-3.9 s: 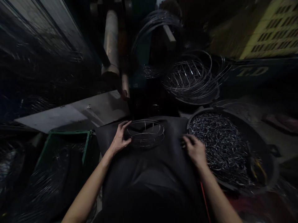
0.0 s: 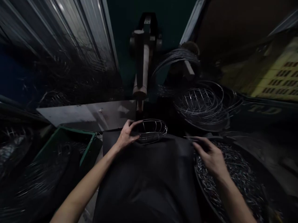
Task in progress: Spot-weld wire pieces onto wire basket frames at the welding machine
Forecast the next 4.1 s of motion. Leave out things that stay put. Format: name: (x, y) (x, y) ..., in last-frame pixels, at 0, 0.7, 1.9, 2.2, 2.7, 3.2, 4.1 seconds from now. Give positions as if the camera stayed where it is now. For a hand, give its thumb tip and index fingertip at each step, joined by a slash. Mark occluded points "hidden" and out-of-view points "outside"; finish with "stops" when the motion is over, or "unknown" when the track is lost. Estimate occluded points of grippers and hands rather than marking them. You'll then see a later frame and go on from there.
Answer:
round wire basket frame: (149, 131) (151, 132) (155, 131) (154, 131) (157, 132) (158, 132) (156, 126)
short bent wire piece: (190, 139) (153, 129) (163, 141) (162, 141) (161, 130) (159, 131) (155, 126)
left hand: (139, 135)/(142, 122) (140, 136)/(144, 121) (144, 138)/(146, 124) (144, 136)/(146, 124) (146, 138)/(151, 126) (147, 138)/(149, 126) (144, 135)/(146, 122)
right hand: (199, 146)/(198, 141) (157, 133)/(148, 131) (167, 140)/(166, 135) (164, 141)/(163, 141) (161, 133)/(162, 134) (160, 135)/(160, 134) (157, 130)/(155, 129)

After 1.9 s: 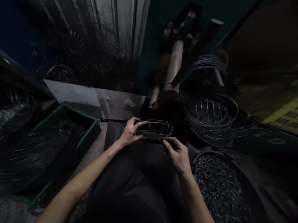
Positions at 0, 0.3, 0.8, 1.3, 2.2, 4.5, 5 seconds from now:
round wire basket frame: (154, 130) (154, 129) (157, 131) (157, 132) (157, 125) (148, 128) (145, 150)
short bent wire piece: (161, 141) (160, 141) (161, 130) (158, 131) (156, 125) hidden hidden
left hand: (142, 134)/(147, 121) (142, 132)/(148, 121) (144, 134)/(152, 124) (144, 134)/(150, 124) (142, 131)/(147, 119) (137, 129)/(136, 117) (136, 143)/(136, 127)
right hand: (165, 141)/(164, 136) (162, 141)/(161, 141) (161, 134)/(160, 135) (159, 135)/(158, 134) (157, 130)/(155, 129) unknown

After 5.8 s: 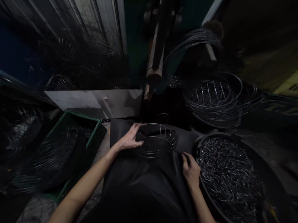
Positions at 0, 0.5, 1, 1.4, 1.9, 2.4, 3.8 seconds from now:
round wire basket frame: (156, 140) (157, 140) (158, 139) (158, 139) (155, 128) (156, 122) (158, 114)
short bent wire piece: hidden hidden (188, 149) (161, 141) (155, 123) (155, 119) (157, 113)
left hand: (142, 141)/(145, 125) (149, 140)/(150, 127) (150, 139)/(150, 125) (149, 139)/(150, 126) (148, 131)/(149, 118) (146, 127)/(147, 116) (149, 121)/(150, 111)
right hand: (181, 155)/(179, 154) (158, 135)/(156, 132) (188, 148)/(186, 138) (176, 147)/(174, 141) (157, 131)/(151, 126) (158, 126)/(152, 125) (159, 121)/(155, 120)

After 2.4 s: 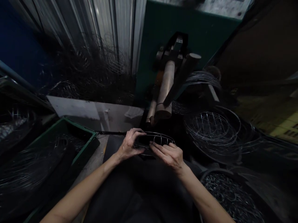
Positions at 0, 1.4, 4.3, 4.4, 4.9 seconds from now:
round wire basket frame: (155, 142) (157, 135) (147, 142) (147, 144) (153, 146)
short bent wire piece: (153, 140) (156, 134) hidden hidden hidden
left hand: (143, 147)/(145, 134) (147, 141)/(149, 130) (136, 140)/(135, 128) (138, 141)/(140, 129) (144, 148)/(149, 136)
right hand: (155, 148)/(150, 146) (158, 143)/(153, 140) unknown

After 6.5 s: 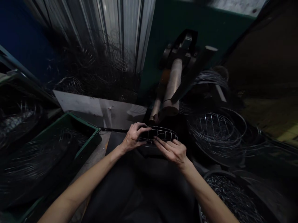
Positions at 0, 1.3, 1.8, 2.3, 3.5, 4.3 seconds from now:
round wire basket frame: (157, 136) (132, 122) (137, 133) (144, 144) (156, 140) (159, 134)
left hand: (147, 141)/(151, 129) (127, 133)/(132, 123) unknown
right hand: (160, 144)/(152, 141) (145, 140)/(143, 134) (211, 177)/(215, 175) unknown

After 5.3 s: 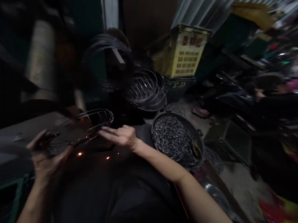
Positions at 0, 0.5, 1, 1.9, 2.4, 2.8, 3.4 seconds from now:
round wire basket frame: (80, 131) (100, 131) (118, 132) (121, 127) (119, 122) (118, 120) (116, 120)
short bent wire piece: hidden hidden (159, 137) (117, 124) (117, 120) (116, 118) (115, 117)
right hand: (117, 133)/(112, 127) (166, 123)/(162, 122) (164, 130)/(162, 128) (124, 130)/(116, 130) (125, 127)/(116, 127) (124, 125)/(114, 125) (123, 124)/(113, 126)

